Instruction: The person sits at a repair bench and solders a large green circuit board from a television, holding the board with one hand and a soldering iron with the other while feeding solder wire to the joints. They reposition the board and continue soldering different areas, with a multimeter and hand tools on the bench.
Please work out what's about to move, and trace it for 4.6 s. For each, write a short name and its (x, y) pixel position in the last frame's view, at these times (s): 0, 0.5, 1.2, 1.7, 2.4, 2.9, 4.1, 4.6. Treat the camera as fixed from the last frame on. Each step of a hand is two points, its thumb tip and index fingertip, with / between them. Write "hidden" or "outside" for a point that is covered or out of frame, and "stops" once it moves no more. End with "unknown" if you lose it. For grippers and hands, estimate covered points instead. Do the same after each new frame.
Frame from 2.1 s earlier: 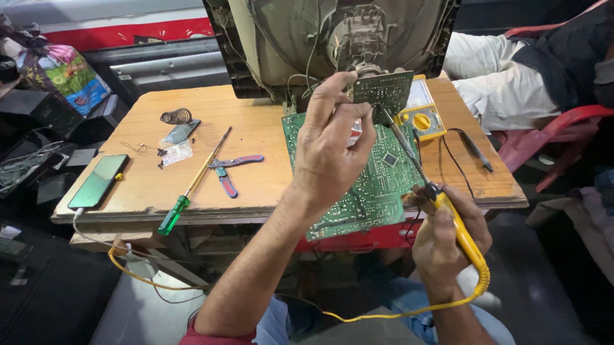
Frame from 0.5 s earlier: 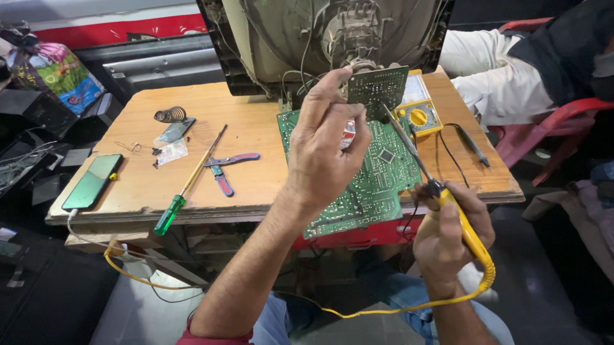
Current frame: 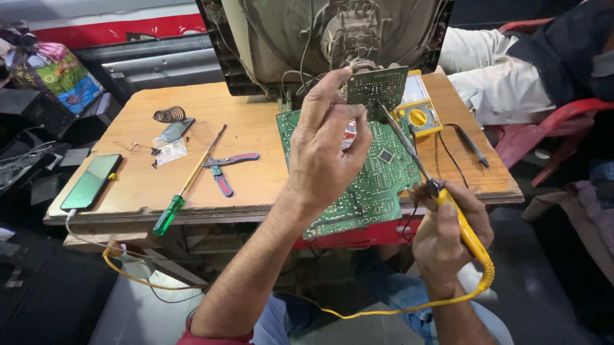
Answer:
yellow soldering iron: (445, 198) (445, 199) (444, 200) (449, 197) (441, 201) (447, 201) (557, 238) (551, 208)
small red and white solder wire spool: (349, 134) (349, 134) (348, 134) (352, 133) (352, 134) (352, 134) (333, 139) (315, 138)
left hand: (363, 118)/(359, 111) (363, 119)/(360, 112) (362, 117)/(359, 112) (365, 118)/(361, 112) (365, 119)/(362, 113) (366, 118)/(362, 114) (351, 113)/(350, 109) (337, 115)/(332, 104)
right hand: (449, 206)/(447, 186) (449, 205)/(447, 186) (452, 208)/(446, 187) (457, 203)/(452, 184) (444, 209)/(446, 187) (450, 205)/(451, 185) (577, 239)/(559, 226) (558, 212)/(548, 208)

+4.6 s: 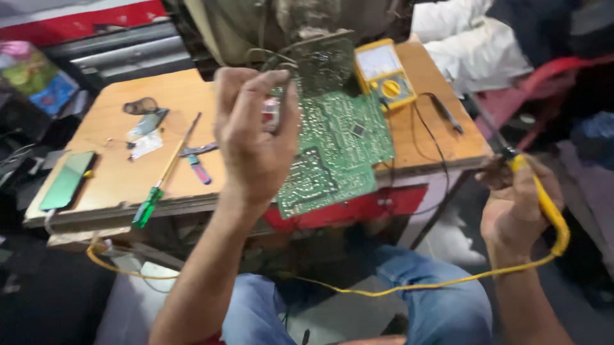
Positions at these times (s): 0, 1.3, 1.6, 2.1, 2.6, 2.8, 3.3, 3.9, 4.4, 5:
yellow soldering iron: (520, 166) (404, 170) (405, 172) (400, 171) (401, 167) (400, 169) (396, 166) stops
small red and white solder wire spool: (271, 112) (308, 105) (303, 103) (299, 106) stops
left hand: (291, 87)/(283, 75) (319, 90)/(315, 82) (316, 85)/(311, 79) (313, 88)/(306, 86) stops
right hand: (526, 169)/(517, 166) (400, 177)/(408, 158) (402, 176)/(410, 157) (397, 177)/(403, 155) (398, 175)/(402, 155) (399, 176)/(401, 155) (397, 174)/(397, 151) (399, 172)/(397, 149) stops

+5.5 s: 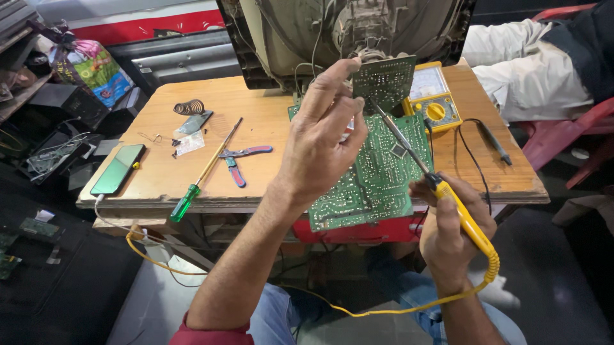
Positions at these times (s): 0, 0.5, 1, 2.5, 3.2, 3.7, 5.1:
yellow soldering iron: (445, 191) (439, 194) (441, 192) (442, 192) (441, 197) (438, 196) (433, 202)
right hand: (446, 199)/(442, 176) (439, 202)/(439, 182) (443, 199)/(439, 177) (444, 199)/(438, 178) (443, 202)/(437, 180) (438, 202)/(437, 184) (431, 208)/(435, 187)

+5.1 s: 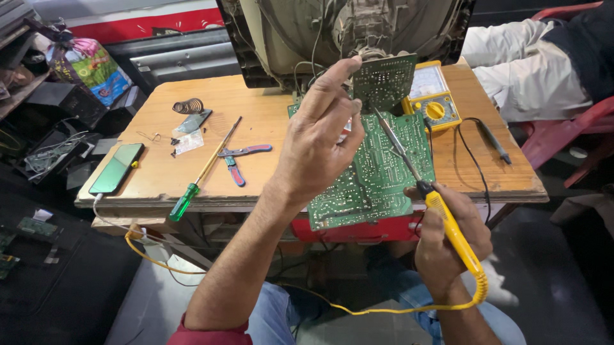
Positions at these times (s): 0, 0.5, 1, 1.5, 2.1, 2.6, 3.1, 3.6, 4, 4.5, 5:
yellow soldering iron: (435, 200) (471, 210) (490, 236) (515, 248) (510, 223) (456, 186) (450, 191) (469, 185) (490, 198) (474, 193) (469, 197)
small red and white solder wire spool: (345, 128) (326, 141) (315, 183) (331, 196) (364, 210) (388, 204) (382, 204) (376, 193) (323, 144) (310, 137) (309, 136)
left hand: (356, 114)/(355, 111) (350, 123)/(341, 125) (342, 170)/(338, 163) (355, 181)/(347, 176) (389, 203)/(384, 194) (420, 206)/(420, 191) (415, 208)/(411, 197) (406, 187)/(401, 181) (354, 124)/(347, 122) (338, 114)/(332, 120) (337, 112)/(333, 118)
right hand: (432, 206)/(436, 186) (479, 219)/(469, 194) (481, 242)/(488, 229) (494, 252)/(503, 241) (495, 231)/(505, 215) (432, 195)/(438, 184) (430, 190)/(439, 191) (454, 192)/(462, 184) (500, 204)/(509, 183) (467, 201)/(479, 179) (460, 196)/(468, 183)

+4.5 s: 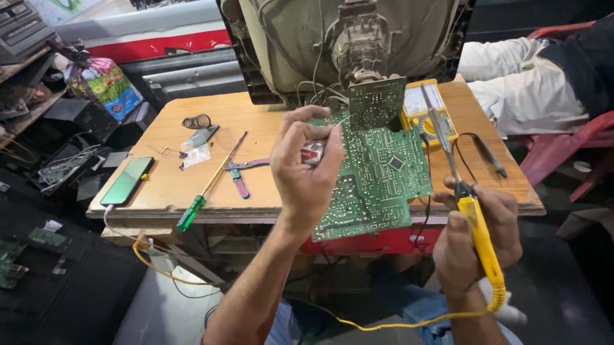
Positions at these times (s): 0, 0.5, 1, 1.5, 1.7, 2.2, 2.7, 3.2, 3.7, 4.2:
yellow soldering iron: (468, 206) (463, 209) (445, 209) (437, 200) (436, 198) (437, 190) (446, 180) (472, 153) (467, 171) (460, 170)
small red and white solder wire spool: (312, 152) (310, 151) (315, 152) (316, 151) (316, 150) (318, 141) stops
left hand: (338, 131)/(332, 137) (337, 129)/(333, 135) (342, 132)/(338, 137) (343, 130)/(340, 135) (343, 129)/(341, 133) (344, 121)/(338, 130) stops
right hand: (461, 213)/(473, 192) (455, 208)/(462, 196) (438, 211)/(445, 200) (430, 202)/(436, 188) (428, 200)/(434, 186) (429, 191)/(434, 182) (442, 177)/(442, 170) (463, 150)/(467, 146) (462, 167)/(462, 165) (452, 167)/(457, 159)

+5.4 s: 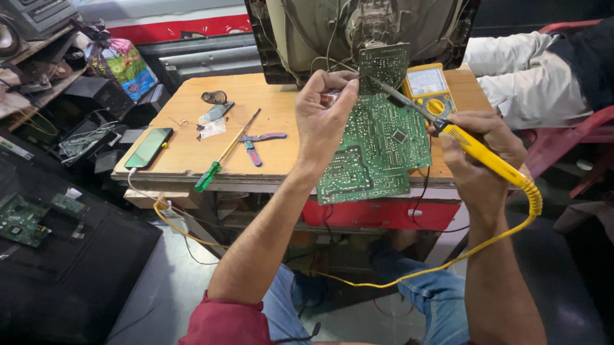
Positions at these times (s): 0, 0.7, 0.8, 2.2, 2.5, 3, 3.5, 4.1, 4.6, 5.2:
yellow soldering iron: (454, 132) (442, 144) (441, 144) (517, 178) (526, 229) (534, 191) (440, 177) (412, 177) (409, 173) (408, 173)
small red and white solder wire spool: (328, 100) (326, 100) (326, 100) (324, 102) (325, 103) (330, 114) stops
left hand: (355, 83)/(349, 91) (351, 82)/(346, 89) (351, 82)/(347, 90) (349, 84)/(344, 93) (350, 86)/(346, 92) (355, 99)/(351, 104) (354, 101)/(352, 106) (354, 100)/(350, 106) stops
right hand: (446, 136)/(454, 126) (433, 147)/(442, 133) (432, 151)/(442, 136) (508, 183)/(515, 174) (510, 217)/(521, 207) (523, 193)/(548, 184) (429, 170)/(446, 166) (402, 174)/(416, 169) (399, 171)/(412, 165) (398, 170)/(411, 163)

